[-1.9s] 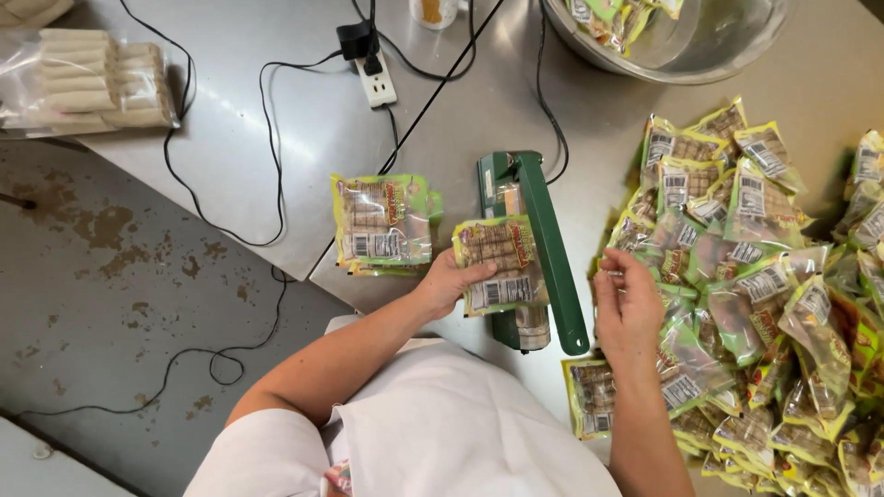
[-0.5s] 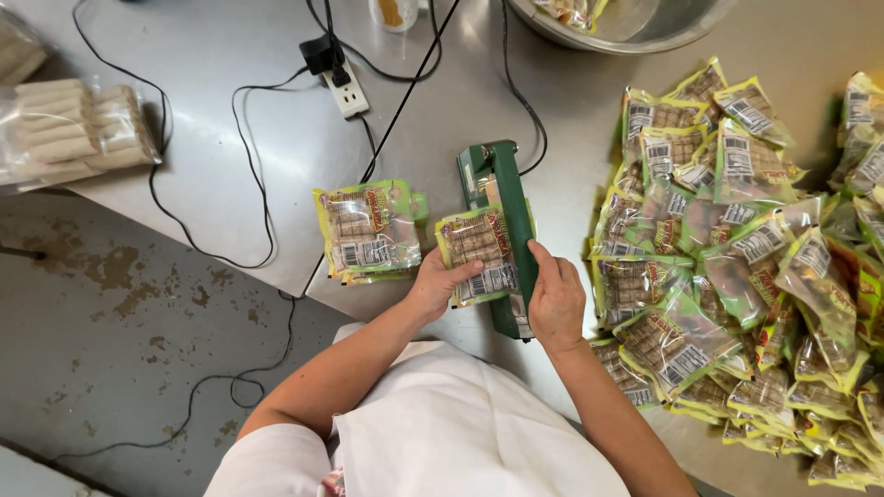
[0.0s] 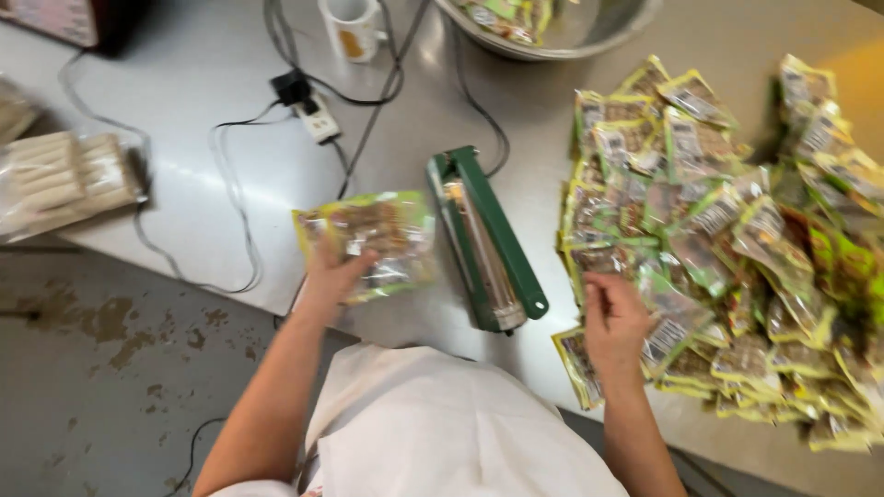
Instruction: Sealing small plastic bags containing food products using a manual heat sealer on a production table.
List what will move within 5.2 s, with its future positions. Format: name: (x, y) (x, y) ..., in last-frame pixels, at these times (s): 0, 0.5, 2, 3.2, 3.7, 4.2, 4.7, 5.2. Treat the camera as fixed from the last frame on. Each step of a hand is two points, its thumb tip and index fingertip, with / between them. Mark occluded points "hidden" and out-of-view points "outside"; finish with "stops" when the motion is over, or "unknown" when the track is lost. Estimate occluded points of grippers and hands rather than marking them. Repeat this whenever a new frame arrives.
yellow-green snack bag: (376, 246) (360, 239) (315, 232) stops
yellow-green snack bag: hidden hidden (464, 261) (463, 263) (373, 205) (370, 159) stops
yellow-green snack bag: (702, 149) (702, 149) (702, 149) (702, 149) (702, 149) (706, 134) (626, 141) (436, 291)
left hand: (382, 259)/(352, 222) (391, 279)/(402, 253) (468, 272)/(461, 255) (467, 271)/(460, 256) (368, 218)/(324, 172) (355, 243)/(347, 220) (482, 278)/(498, 264) (430, 301)/(429, 285)
right hand: (592, 283)/(583, 275) (698, 314)/(717, 326) (525, 263)/(511, 247) (525, 262)/(513, 239) (577, 257)/(575, 251) (674, 155)/(691, 157) (695, 100)/(693, 96) (519, 254)/(516, 238)

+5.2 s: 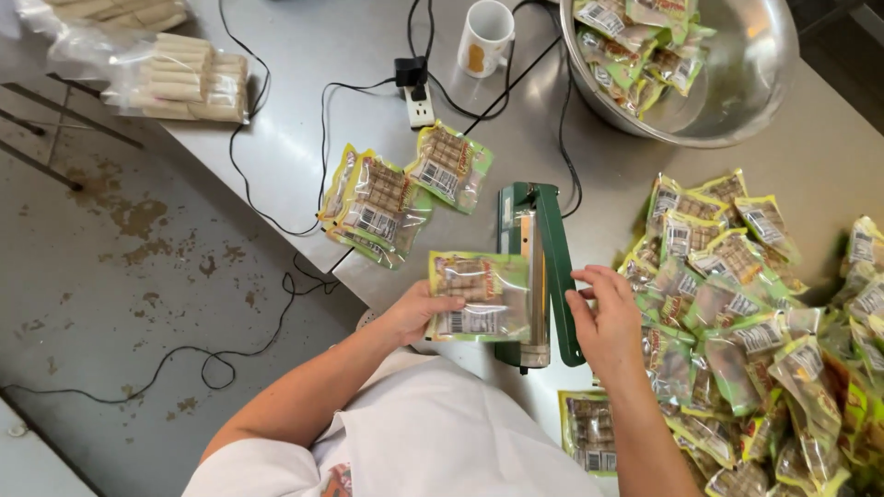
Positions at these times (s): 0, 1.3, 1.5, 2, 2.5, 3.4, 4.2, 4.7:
green heat sealer: (539, 273) (529, 257) (529, 254) (530, 257) (537, 270) (537, 270) (539, 272) (528, 270)
yellow-green snack bag: (478, 297) (505, 277) (505, 275) (504, 276) (449, 186) (429, 137) stops
yellow-green snack bag: (811, 387) (811, 387) (811, 387) (811, 387) (811, 387) (815, 376) (496, 303) (503, 278)
left hand: (466, 305)/(469, 290) (508, 283)/(506, 274) (512, 278)/(506, 274) (509, 281)/(506, 272) (438, 175)/(431, 167) (489, 338)/(504, 330) (488, 303)/(487, 295) (507, 276)/(505, 272)
right hand: (572, 291)/(574, 275) (567, 300)/(558, 278) (570, 299)/(561, 277) (567, 300)/(564, 284) (612, 376)/(614, 368) (791, 357)/(796, 365) (567, 284)/(573, 264) (558, 293)/(557, 270)

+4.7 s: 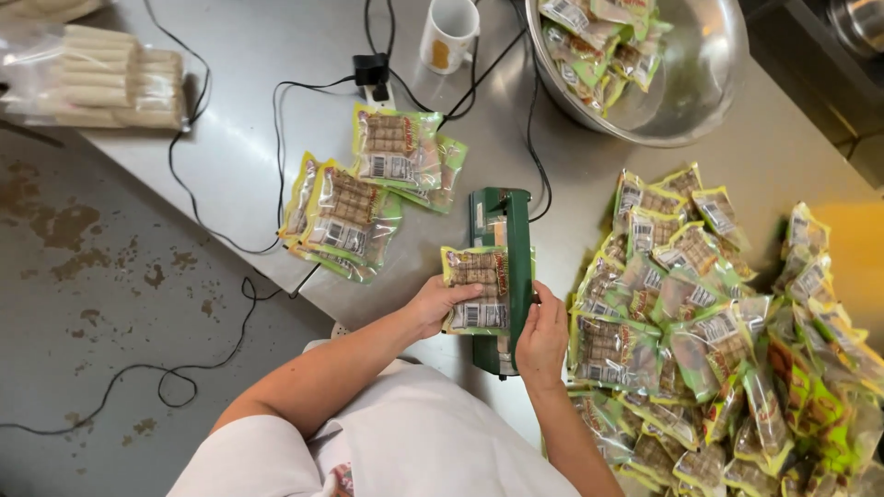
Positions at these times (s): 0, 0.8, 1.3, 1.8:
yellow-green snack bag: (482, 290) (481, 278) (483, 282) (433, 259)
left hand: (487, 290)/(484, 283) (491, 281)/(488, 277) (489, 290)/(480, 276) (415, 260)/(410, 248)
right hand: (539, 305)/(536, 281) (540, 302)/(536, 279) (542, 301)/(537, 282) (620, 441)/(629, 445)

